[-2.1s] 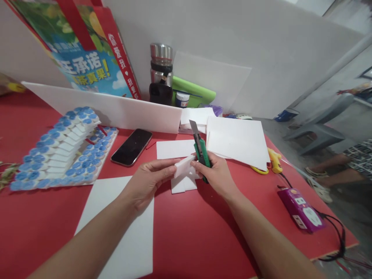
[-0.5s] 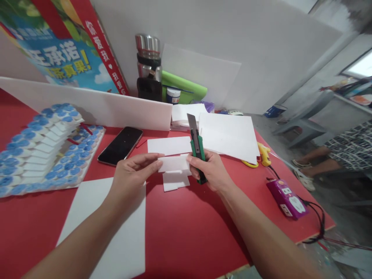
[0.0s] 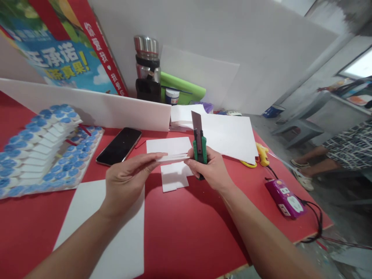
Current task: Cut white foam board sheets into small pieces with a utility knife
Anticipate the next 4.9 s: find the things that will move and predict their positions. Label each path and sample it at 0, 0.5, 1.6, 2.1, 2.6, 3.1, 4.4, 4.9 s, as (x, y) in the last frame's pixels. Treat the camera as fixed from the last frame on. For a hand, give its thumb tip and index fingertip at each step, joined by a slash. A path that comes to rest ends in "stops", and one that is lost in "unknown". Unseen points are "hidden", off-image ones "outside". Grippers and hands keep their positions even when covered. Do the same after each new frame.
green utility knife: (199, 145) (206, 145) (194, 152) (212, 168) (216, 199) (210, 164) (209, 187) (206, 186)
small white foam board piece: (174, 159) (186, 151) (175, 169) (191, 165) (195, 187) (187, 186) (193, 185) (193, 186)
small white foam board piece: (172, 157) (161, 154) (168, 163) (167, 203) (171, 177) stops
left hand: (159, 162)/(160, 156) (154, 152)/(149, 146) (167, 162)/(163, 152) (176, 178)/(178, 176) (190, 188)/(194, 182) (185, 188)/(185, 183) (187, 195)/(193, 190) (192, 194)/(193, 191)
right hand: (186, 160)/(191, 158) (192, 150)/(200, 150) (182, 161)/(186, 161) (198, 169)/(203, 170) (203, 197)/(202, 197) (198, 168)/(201, 167) (217, 199)/(211, 194) (218, 199)/(212, 193)

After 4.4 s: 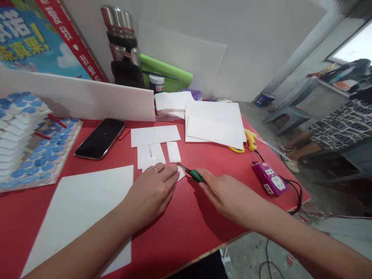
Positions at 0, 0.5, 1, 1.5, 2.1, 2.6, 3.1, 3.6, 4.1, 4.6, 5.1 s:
green utility knife: (195, 174) (192, 173) (194, 174) (201, 183) (216, 175) (204, 167) (194, 173) (215, 166) (198, 181) (194, 183) (194, 183)
small white foam board piece: (179, 174) (179, 174) (179, 174) (180, 174) (180, 176) (173, 174) (174, 182) (172, 176) (178, 176) stops
left hand: (172, 183)/(179, 178) (177, 181)/(179, 179) (176, 180)/(181, 181) (177, 180)/(180, 182) (175, 182)/(179, 172) (173, 180)/(180, 160) (174, 170)/(168, 172) (175, 180)/(178, 168) (177, 184)/(181, 184) stops
right hand: (202, 184)/(198, 181) (203, 185)/(199, 180) (206, 187)/(203, 182) (220, 198)/(208, 184) (223, 185)/(216, 178) (189, 182)/(199, 175) (177, 182)/(187, 179) (204, 168)/(209, 172) (206, 195)/(200, 170) (202, 198)/(196, 171) (200, 198)/(196, 172)

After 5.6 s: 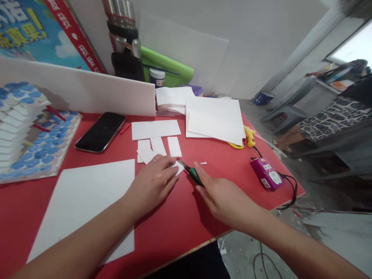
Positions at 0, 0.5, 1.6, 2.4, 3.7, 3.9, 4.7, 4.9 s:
green utility knife: (194, 174) (192, 174) (193, 176) (197, 183) (198, 149) (226, 151) (203, 127) (200, 127)
small white foam board piece: (179, 167) (178, 168) (179, 168) (178, 168) (175, 170) (176, 169) (185, 130) (179, 136)
small white foam board piece: (146, 155) (146, 155) (146, 155) (146, 155) (146, 155) (146, 155) (150, 160) (152, 162)
left hand: (178, 174)/(180, 175) (178, 174)/(180, 174) (180, 173)/(179, 176) (180, 173)/(180, 176) (175, 175)/(184, 160) (173, 174)/(187, 161) (150, 151)/(149, 141) (158, 166)/(159, 149)
right hand: (200, 188)/(195, 164) (201, 189)/(193, 164) (210, 200)/(195, 169) (214, 208)/(199, 175) (200, 161)/(201, 163) (215, 157)/(221, 162) (186, 132)/(196, 131) (186, 137)/(192, 131)

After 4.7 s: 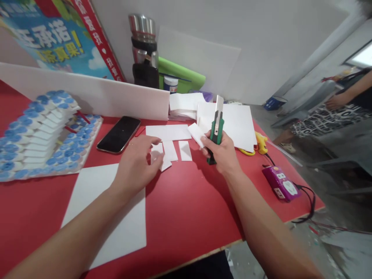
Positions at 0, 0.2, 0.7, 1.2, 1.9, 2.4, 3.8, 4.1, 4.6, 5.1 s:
green utility knife: (216, 132) (212, 132) (197, 141) (188, 145) (193, 144) (194, 143) (197, 144) (207, 142) (208, 144) (204, 146)
small white foam board piece: (198, 134) (192, 139) (178, 147) (170, 149) (171, 151) (170, 149) (174, 149) (177, 151) stops
small white foam board piece: (163, 162) (164, 163) (165, 148) (167, 150) (170, 152) (171, 152) (177, 175) stops
left hand: (164, 153)/(163, 144) (170, 168)/(171, 152) (173, 156)/(164, 131) (177, 160)/(163, 135) (163, 144)/(159, 136) (162, 144)/(161, 140) (168, 150)/(168, 149) (167, 154)/(172, 150) (162, 158)/(178, 151) (168, 159)/(180, 153)
right hand: (199, 136)/(207, 135) (199, 141)/(204, 135) (184, 149)/(190, 149) (176, 156)/(179, 153) (182, 155)/(181, 150) (180, 155)/(182, 152) (184, 151)/(191, 152) (187, 154)/(191, 152) (193, 147)/(194, 145) (188, 147)/(191, 148)

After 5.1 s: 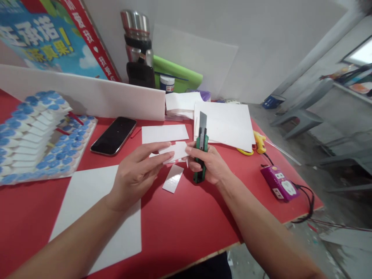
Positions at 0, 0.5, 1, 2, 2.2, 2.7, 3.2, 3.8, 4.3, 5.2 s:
green utility knife: (201, 148) (242, 158) (249, 159) (189, 150) (189, 148) (200, 164) (226, 150) (201, 140) (204, 142) (182, 155)
small white foam board piece: (174, 151) (221, 178) hidden hidden hidden hidden hidden hidden hidden hidden
small white foam board piece: (173, 178) (174, 179) (169, 167) (143, 142) (141, 142) (147, 145) (147, 145) (154, 148) (149, 143) (163, 150)
small white foam board piece: (181, 150) (181, 150) (181, 150) (174, 150) (173, 150) (173, 151) (195, 156) (179, 145) (182, 145) (164, 152)
left hand: (164, 162)/(176, 156) (185, 191)/(181, 158) (177, 170)/(175, 151) (143, 136)/(144, 132) (140, 135)/(145, 133) (146, 138)/(151, 136) (146, 138)/(154, 145) (160, 153)/(154, 140) (154, 144)/(150, 138) (160, 150)/(159, 149)
right hand: (185, 149)/(188, 150) (226, 165)/(223, 164) (229, 171)/(240, 172) (191, 157)/(194, 157) (186, 153)/(187, 154) (198, 146)/(200, 152) (208, 153)/(211, 153) (183, 151)/(188, 139) (190, 148)/(188, 138) (166, 163)/(171, 172)

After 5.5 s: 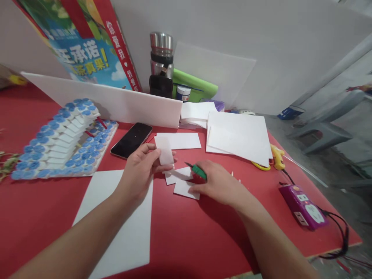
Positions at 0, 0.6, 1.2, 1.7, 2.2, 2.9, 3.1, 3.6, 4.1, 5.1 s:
green utility knife: (198, 171) (200, 173) (203, 162) (204, 161) (205, 160) (209, 167) (211, 164) (209, 161) (212, 163) (213, 161)
small white foam board piece: (164, 150) (165, 151) (182, 159) (183, 162) (182, 165) (187, 170) (189, 167) (187, 171) (191, 180) (193, 169)
small white foam board piece: (166, 152) (165, 153) (181, 160) (182, 162) (182, 165) (187, 172) (189, 169) (188, 173) (192, 180) (194, 171)
small white foam board piece: (187, 189) (189, 188) (184, 161) (185, 163) (183, 165) (189, 170) (190, 167) (186, 170) (189, 181) (193, 168)
small white foam board piece: (171, 178) (172, 175) (167, 154) stops
left hand: (163, 148)/(160, 150) (165, 152)/(163, 148) (183, 161)/(186, 158) (182, 160)/(192, 163) (180, 163)/(186, 164) (180, 158)/(192, 169) (187, 165)/(185, 156) (186, 175)/(187, 164) (188, 185)/(184, 177) (186, 178)/(190, 163)
right hand: (191, 188)/(198, 179) (193, 189)/(201, 184) (185, 161)/(193, 165) (184, 164)/(193, 166) (184, 165)/(195, 173) (195, 156)/(203, 169) (195, 154)/(206, 167) (189, 174)/(186, 155) (194, 186)/(187, 166) (206, 158)/(196, 157)

